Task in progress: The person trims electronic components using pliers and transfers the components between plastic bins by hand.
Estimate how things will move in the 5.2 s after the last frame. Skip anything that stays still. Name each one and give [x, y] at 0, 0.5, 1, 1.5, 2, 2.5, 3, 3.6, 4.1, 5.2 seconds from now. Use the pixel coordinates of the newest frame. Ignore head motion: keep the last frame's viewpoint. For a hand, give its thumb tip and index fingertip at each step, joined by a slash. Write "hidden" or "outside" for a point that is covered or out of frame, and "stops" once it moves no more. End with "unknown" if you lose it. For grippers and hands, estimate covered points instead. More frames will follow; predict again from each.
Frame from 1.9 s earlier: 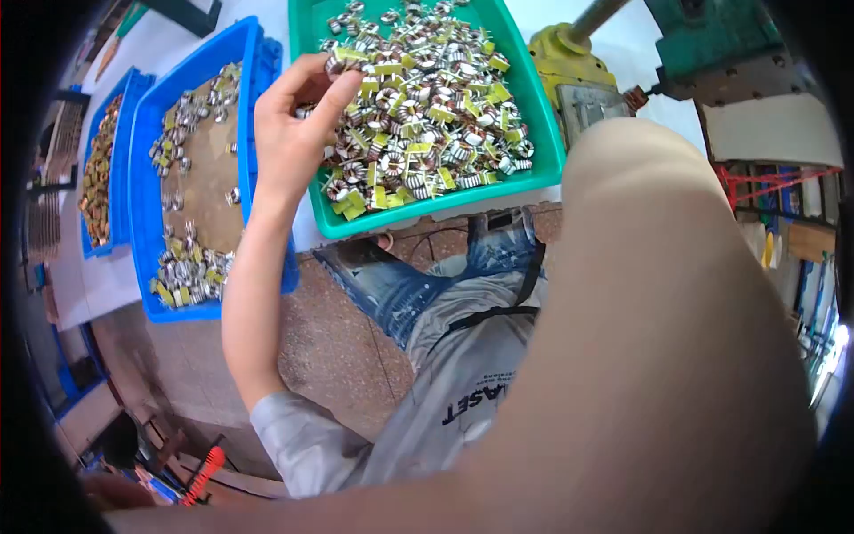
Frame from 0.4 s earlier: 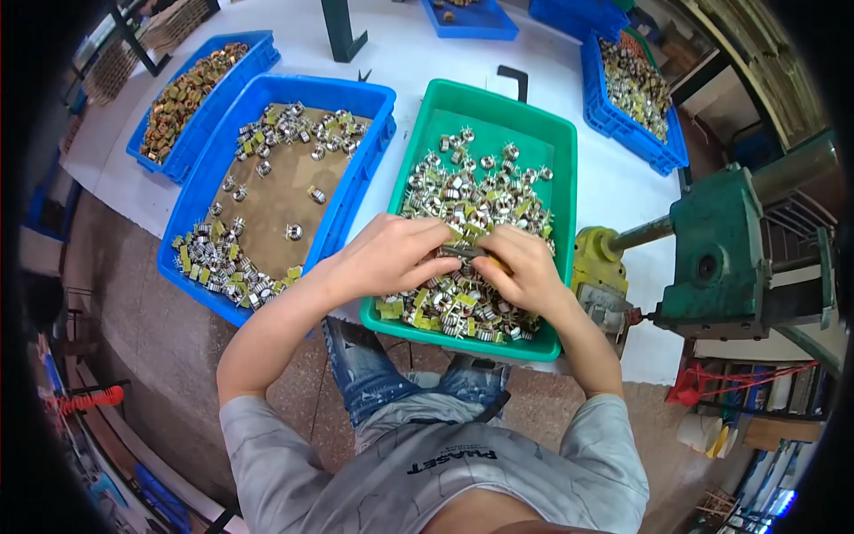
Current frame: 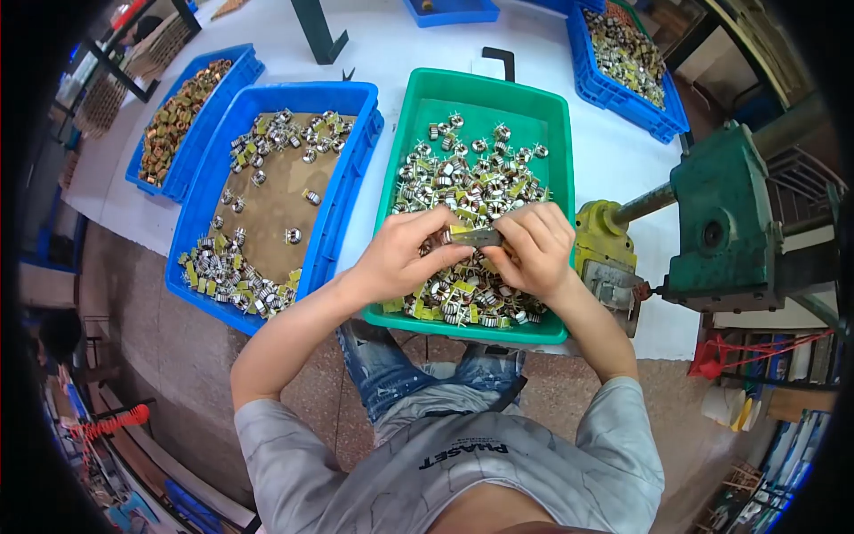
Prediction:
yellow-handled pliers: [483, 239] [482, 233] [508, 207] [354, 251] [414, 420] [445, 408] [430, 348] [450, 342] [454, 331] hidden
handful of wire-wound coils: [450, 236] [453, 236] [410, 232] [348, 201] [408, 394] [438, 386] [411, 368] [429, 361] [433, 349] [417, 351]
left hand: [463, 252]/[451, 241] [459, 249]/[449, 236] [422, 194]/[441, 205] [312, 144]/[335, 138] [390, 383]/[403, 382] [430, 374]/[439, 377] [405, 355]/[412, 363] [430, 367]/[430, 368] [434, 356]/[433, 353] [423, 353]/[419, 345]
right hand: [487, 236]/[495, 222] [486, 239]/[489, 225] [495, 222]/[498, 207] [359, 257]/[329, 225] [426, 427]/[408, 410] [441, 409]/[435, 399] [428, 357]/[425, 346] [444, 352]/[444, 339] [447, 341]/[444, 329] [436, 355]/[438, 347]

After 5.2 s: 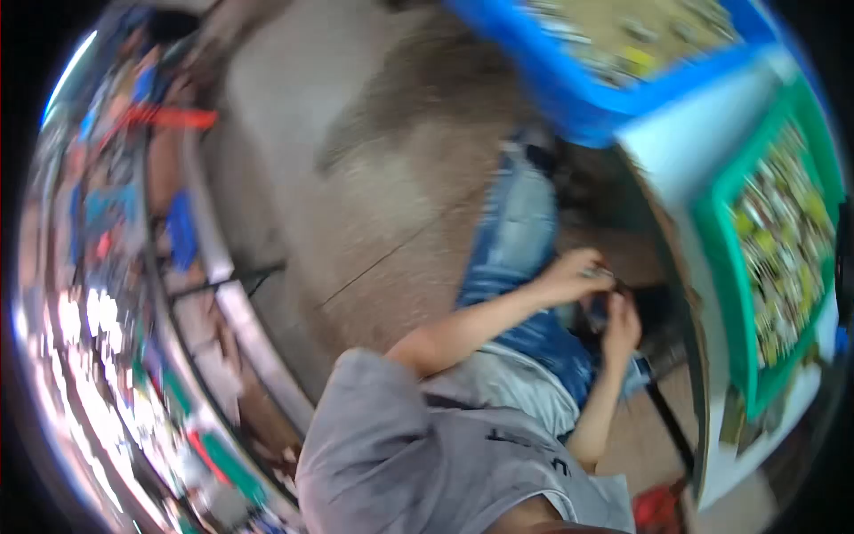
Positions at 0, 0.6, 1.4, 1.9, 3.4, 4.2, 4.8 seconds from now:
yellow-handled pliers: hidden [615, 293] [612, 299] [611, 298] [614, 297] [611, 312] hidden
left hand: [606, 283]/[605, 271] [604, 277]/[605, 268] [604, 279]/[607, 271] [606, 283]/[611, 271] [613, 281]/[611, 282] [616, 295]/[612, 294] [795, 355]/[787, 339]
right hand: [612, 298]/[611, 290] [614, 301]/[611, 292] [617, 301]/[611, 295] [618, 303]/[613, 296] [618, 296]/[615, 286] [627, 300]/[611, 299] [643, 292]/[647, 276]

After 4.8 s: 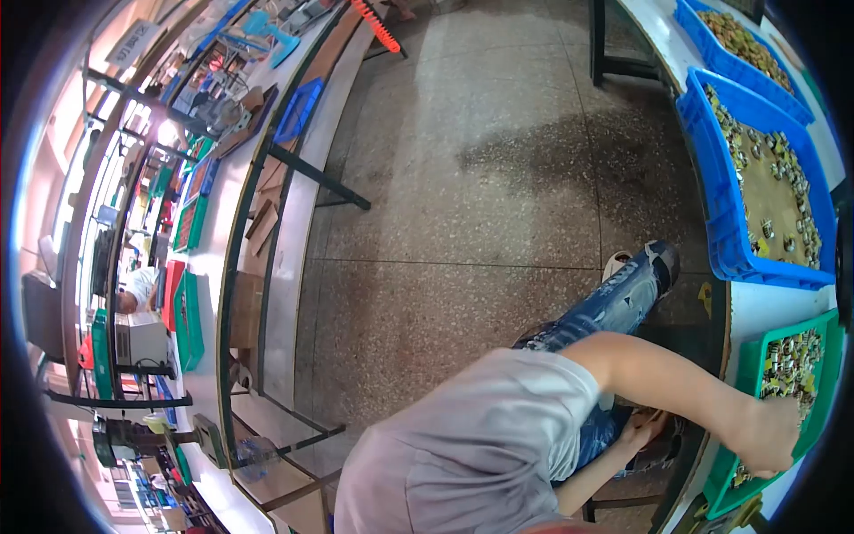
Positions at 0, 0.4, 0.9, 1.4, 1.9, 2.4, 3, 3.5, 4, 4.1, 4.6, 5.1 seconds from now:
wire-wound coil with yellow base: hidden hidden hidden [643, 358] [638, 357] [642, 366] [659, 372] stops
left hand: [764, 464]/[762, 455] [791, 444]/[792, 437] [765, 446]/[770, 443] [657, 340]/[657, 352] [654, 337]/[654, 351] [657, 354]/[653, 367] [656, 374]/[656, 374] stops
right hand: [656, 413]/[664, 404] [659, 414]/[661, 399] [665, 419]/[671, 412] [644, 393]/[652, 386] [640, 387]/[649, 381] [643, 388]/[648, 383] [651, 394]/[651, 390] [654, 396]/[653, 391] [646, 394]/[648, 390] [647, 394]/[652, 393] stops

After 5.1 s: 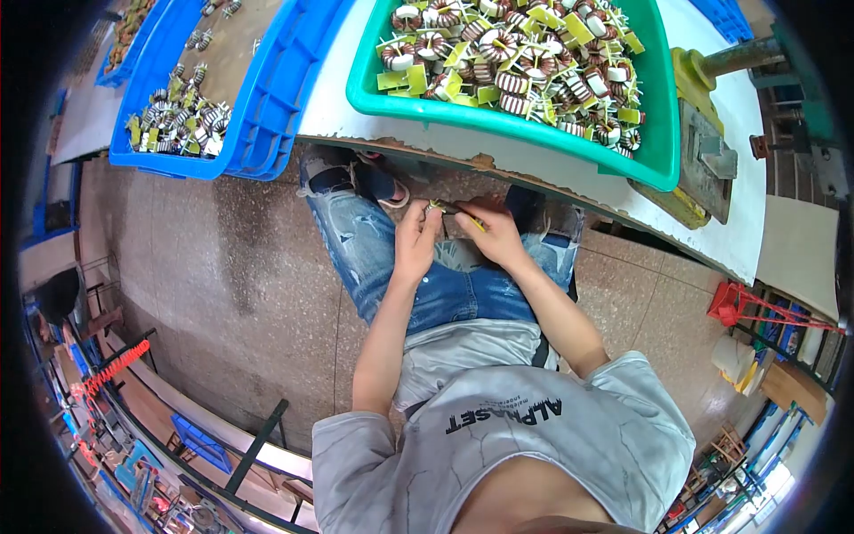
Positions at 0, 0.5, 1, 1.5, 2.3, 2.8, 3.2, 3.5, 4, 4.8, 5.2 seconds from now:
yellow-handled pliers: [464, 214] [464, 220] [458, 225] [451, 230] [436, 236] [465, 215] [465, 220] [465, 226] [459, 216] [500, 192] [495, 215]
wire-wound coil with yellow base: hidden hidden [515, 138] [416, 229] [413, 235] [442, 208] [440, 218] [444, 227] [439, 219] [457, 231] hidden
left hand: [435, 213]/[437, 212] [443, 220]/[445, 210] [606, 94]/[589, 26] [395, 196]/[403, 194] [398, 202]/[406, 200] [427, 213]/[434, 210] [440, 227]/[439, 217] [441, 234]/[439, 222] [440, 228]/[437, 218] [460, 231]/[456, 214] [541, 154]/[539, 133]
right hand: [461, 217]/[459, 209] [466, 219]/[452, 224] [478, 203]/[463, 204] [457, 235]/[454, 220] [447, 240]/[439, 224] [461, 226]/[459, 214] [465, 226]/[465, 213] [465, 230]/[462, 222] [469, 224]/[464, 221] [485, 190]/[483, 186] [477, 214]/[478, 207]

